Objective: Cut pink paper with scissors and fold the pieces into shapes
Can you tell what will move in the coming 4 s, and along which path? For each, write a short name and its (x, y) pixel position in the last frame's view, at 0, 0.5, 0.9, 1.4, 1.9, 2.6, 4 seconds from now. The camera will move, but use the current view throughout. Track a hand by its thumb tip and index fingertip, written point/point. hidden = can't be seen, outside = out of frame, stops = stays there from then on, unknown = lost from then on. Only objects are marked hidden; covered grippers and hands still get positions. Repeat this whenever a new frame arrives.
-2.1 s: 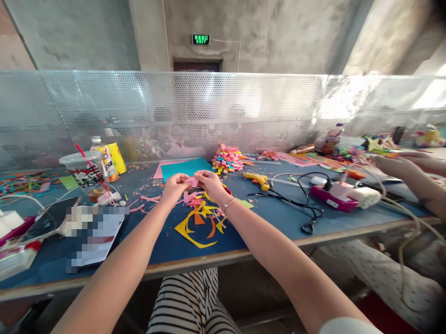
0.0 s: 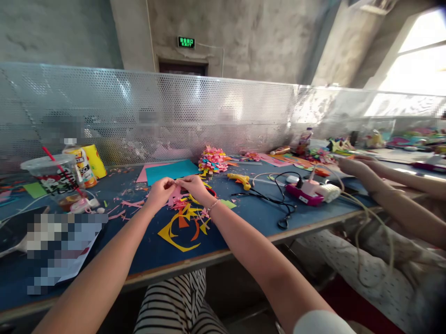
right hand: (177, 181)/(176, 186) (185, 171)/(181, 181) (178, 179)/(181, 185) (181, 178)/(183, 184) (180, 177)/(182, 182) (182, 176)/(184, 180) (181, 177)/(180, 181)

